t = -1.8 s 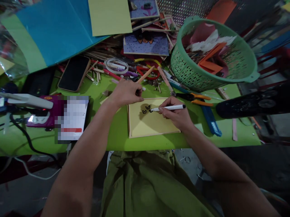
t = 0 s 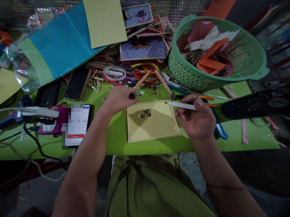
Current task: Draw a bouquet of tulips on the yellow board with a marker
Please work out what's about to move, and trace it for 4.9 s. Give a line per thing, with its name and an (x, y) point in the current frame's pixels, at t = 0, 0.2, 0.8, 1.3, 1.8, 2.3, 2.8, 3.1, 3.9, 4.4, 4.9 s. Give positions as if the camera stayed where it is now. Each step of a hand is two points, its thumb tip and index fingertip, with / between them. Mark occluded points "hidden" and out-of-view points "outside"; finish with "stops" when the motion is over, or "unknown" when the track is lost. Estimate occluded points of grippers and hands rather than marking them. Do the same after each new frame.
white marker with black tip: (183, 105) (183, 106) (178, 108) (166, 105) (164, 107) stops
right hand: (193, 99)/(184, 104) (192, 100)/(184, 104) (173, 106)/(174, 105) (156, 105)/(163, 105) (152, 109)/(159, 109) (152, 110)/(159, 110) (150, 110)/(158, 110) (150, 110)/(158, 110) (151, 108)/(159, 109) stops

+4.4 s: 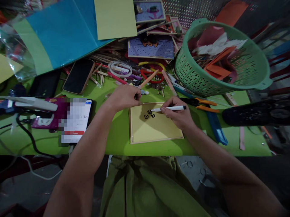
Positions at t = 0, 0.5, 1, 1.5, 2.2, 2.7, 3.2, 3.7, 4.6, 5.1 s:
right hand: (157, 109)/(165, 110) (158, 109)/(164, 110) (158, 107)/(166, 109) (158, 108)/(165, 109) (160, 109)/(165, 109) (158, 109)/(164, 110) (156, 109)/(162, 110) (156, 109)/(163, 110) (162, 106)/(167, 107) (165, 109)/(165, 108)

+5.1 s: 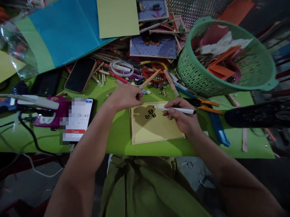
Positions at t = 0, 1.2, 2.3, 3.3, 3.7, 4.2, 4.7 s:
white marker with black tip: (175, 110) (166, 116) (166, 115) stops
right hand: (167, 109)/(166, 108) (153, 118)/(161, 117) (152, 116)/(161, 115) (155, 115)/(163, 115) (154, 116)/(163, 116) (154, 116)/(163, 116) (156, 115)/(163, 115)

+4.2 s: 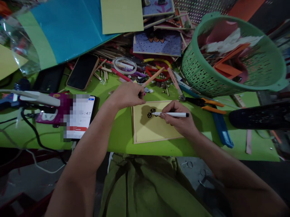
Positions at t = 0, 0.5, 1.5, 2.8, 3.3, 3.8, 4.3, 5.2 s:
white marker with black tip: (170, 114) (171, 113) (168, 115) (176, 111) (174, 112) stops
right hand: (156, 115)/(165, 115) (159, 114)/(166, 114) (155, 117)/(162, 116) (161, 111)/(170, 111) (159, 113)/(168, 113) (158, 114)/(167, 113) (158, 113)/(167, 113) (159, 112)/(168, 112)

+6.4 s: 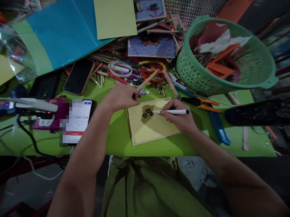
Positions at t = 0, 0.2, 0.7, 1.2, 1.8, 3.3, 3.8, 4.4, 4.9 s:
white marker with black tip: (171, 112) (171, 112) (172, 111) (170, 113) (169, 113) (166, 119) stops
right hand: (156, 113)/(166, 113) (156, 113)/(165, 112) (157, 112)/(166, 112) (155, 115)/(164, 114) (155, 115)/(163, 114) (154, 121)/(162, 119) (152, 122)/(161, 119) (153, 121)/(162, 120) (156, 121)/(164, 120)

